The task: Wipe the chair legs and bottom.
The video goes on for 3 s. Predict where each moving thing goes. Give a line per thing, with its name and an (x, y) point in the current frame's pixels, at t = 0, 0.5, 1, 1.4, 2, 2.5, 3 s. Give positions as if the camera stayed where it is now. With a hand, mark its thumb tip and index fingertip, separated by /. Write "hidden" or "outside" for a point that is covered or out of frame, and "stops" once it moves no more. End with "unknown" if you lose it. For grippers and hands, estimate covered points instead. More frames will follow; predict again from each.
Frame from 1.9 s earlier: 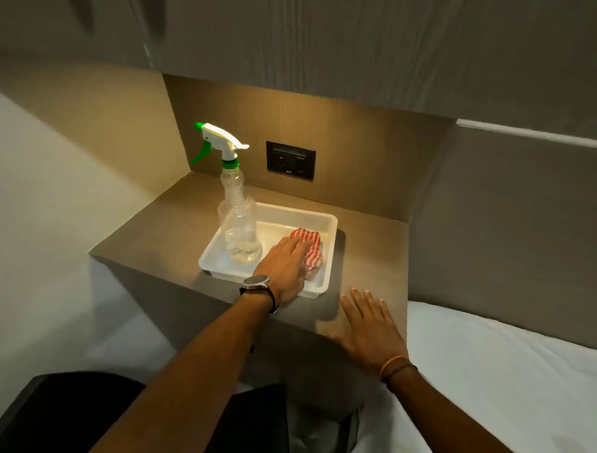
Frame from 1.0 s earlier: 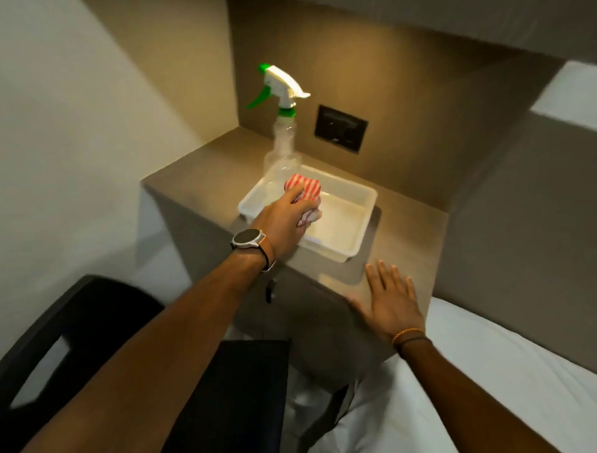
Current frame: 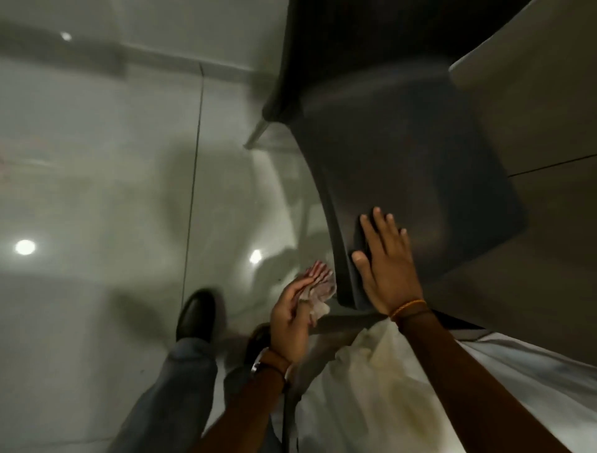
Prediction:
red and white checked cloth: (319, 288) (324, 280) (309, 275) (330, 286) (304, 275) (327, 279) (304, 273)
left hand: (309, 301)/(313, 281) (316, 282)/(316, 270) (308, 274)/(314, 263) (330, 295)/(334, 276) (304, 276)/(302, 263) (322, 286)/(327, 269) (303, 275)/(302, 260)

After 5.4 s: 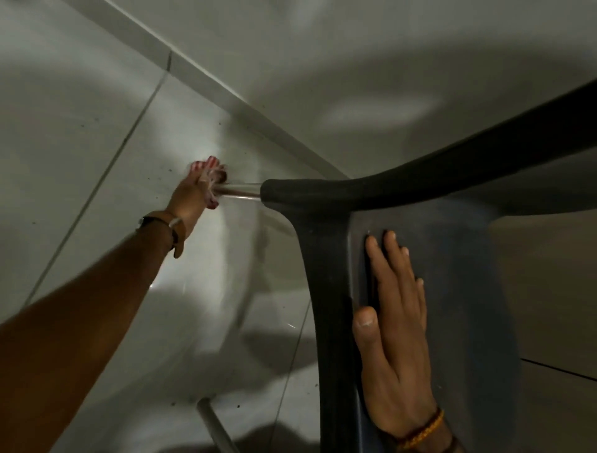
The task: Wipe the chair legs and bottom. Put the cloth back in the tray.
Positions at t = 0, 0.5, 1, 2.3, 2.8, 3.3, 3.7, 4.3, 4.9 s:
red and white checked cloth: (210, 177) (238, 177) (205, 180) (230, 174) (259, 172) (204, 156) outside hidden hidden
left hand: (210, 183)/(209, 172) (232, 179)/(230, 159) (213, 189)/(207, 177) (227, 179)/(232, 164) (252, 191)/(253, 166) (199, 173)/(201, 139) (188, 56)/outside unknown
right hand: (369, 301)/(375, 237) (370, 296)/(373, 235) (374, 304)/(375, 239) (373, 311)/(376, 240) (371, 306)/(377, 241) (365, 301)/(375, 243) (474, 369)/(458, 253) unknown

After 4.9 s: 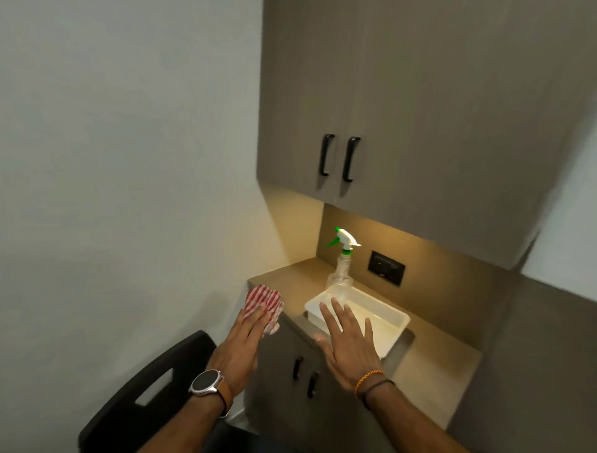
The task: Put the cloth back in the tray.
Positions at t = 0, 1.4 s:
red and white checked cloth: (265, 305) (388, 325)
left hand: (247, 345)/(267, 306) (385, 337)/(397, 323)
right hand: (316, 332)/(322, 303) (370, 410)/(390, 365)

